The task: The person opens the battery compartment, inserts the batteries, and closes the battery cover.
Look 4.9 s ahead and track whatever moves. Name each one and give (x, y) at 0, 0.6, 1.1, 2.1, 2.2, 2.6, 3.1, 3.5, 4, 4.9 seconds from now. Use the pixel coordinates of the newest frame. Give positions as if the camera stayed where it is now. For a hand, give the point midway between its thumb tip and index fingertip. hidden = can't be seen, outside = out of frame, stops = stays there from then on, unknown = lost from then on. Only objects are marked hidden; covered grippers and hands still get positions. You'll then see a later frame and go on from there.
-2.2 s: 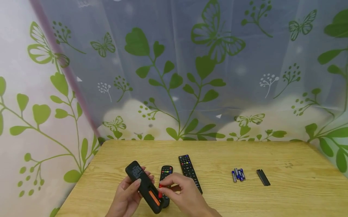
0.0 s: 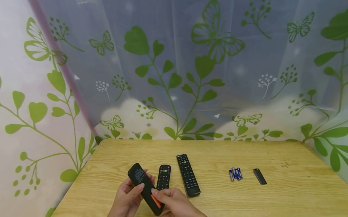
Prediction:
black battery cover: (260, 176) (260, 176) (260, 176) (260, 176) (260, 176) (260, 176) (260, 176) (260, 176) (261, 176) (252, 171)
right hand: (154, 190) (155, 190) (156, 190) (157, 190) (157, 190) (159, 191) (193, 173) (232, 156) (252, 165) (242, 163)

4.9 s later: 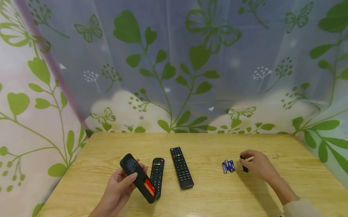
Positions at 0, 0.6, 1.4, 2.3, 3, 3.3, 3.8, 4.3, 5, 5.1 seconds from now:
black battery cover: (244, 164) (180, 164) (151, 187) (152, 189) (150, 189) (150, 190) (150, 190) (148, 186) stops
left hand: (140, 164) (140, 161) (140, 161) (143, 161) (140, 160) (140, 161) (139, 161) (137, 159) (133, 160) (134, 161)
right hand: (235, 156) (176, 161) (148, 177) (150, 178) (147, 184) (148, 185) (148, 185) (149, 182) (154, 182) (154, 183)

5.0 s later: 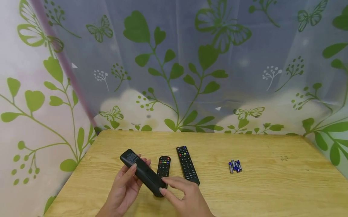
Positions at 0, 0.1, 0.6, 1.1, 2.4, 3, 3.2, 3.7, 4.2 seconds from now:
black remote with white buttons: (144, 173) (144, 174) (147, 178) (149, 178) (150, 184) (146, 183) (147, 183) (154, 186) (154, 186)
black battery cover: (156, 183) (156, 185) (157, 190) (157, 191) (157, 196) (155, 195) (155, 197) (161, 198) (162, 198)
left hand: (141, 157) (142, 158) (146, 162) (148, 163) (151, 166) (147, 166) (147, 166) (154, 169) (156, 169)
right hand: (161, 179) (161, 180) (158, 184) (156, 184) (159, 188) (157, 187) (157, 188) (162, 194) (165, 194)

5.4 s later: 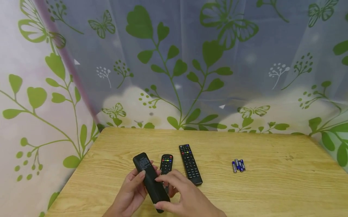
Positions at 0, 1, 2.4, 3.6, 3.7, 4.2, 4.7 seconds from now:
black remote with white buttons: (151, 181) (149, 183) (141, 172) (135, 162) (135, 162) (137, 168) (138, 168)
left hand: (151, 163) (148, 164) (141, 155) (132, 145) (132, 147) (134, 154) (135, 156)
right hand: (158, 185) (156, 184) (159, 182) (139, 166) (140, 166) (141, 168) (139, 173)

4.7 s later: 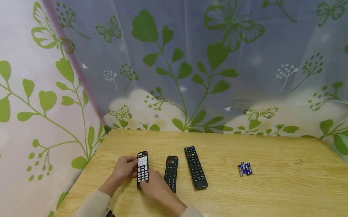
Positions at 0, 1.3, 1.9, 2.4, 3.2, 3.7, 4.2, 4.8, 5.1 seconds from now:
short rounded black remote: (171, 173) (171, 173) (171, 173) (171, 173) (171, 175) (171, 175) (172, 166) (176, 160) (177, 159)
left hand: (140, 158) (139, 158) (151, 151) (164, 161) (169, 166) (169, 165) (168, 156) (169, 151) (172, 149)
right hand: (144, 175) (149, 172) (171, 158) (178, 165) (173, 172) (173, 168) (179, 157) (181, 151) (181, 151)

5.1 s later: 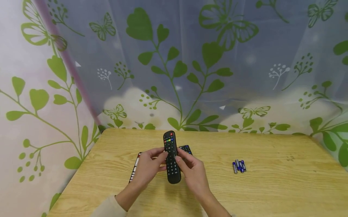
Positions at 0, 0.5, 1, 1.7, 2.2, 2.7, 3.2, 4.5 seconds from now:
short rounded black remote: (172, 157) (170, 159) (167, 157) (167, 159) (168, 165) (168, 166) (166, 161) (172, 166)
left hand: (167, 147) (171, 146) (168, 146) (169, 149) (170, 153) (170, 155) (166, 150) (173, 157)
right hand: (177, 149) (171, 153) (169, 158) (169, 165) (169, 169) (169, 171) (174, 162) (170, 168)

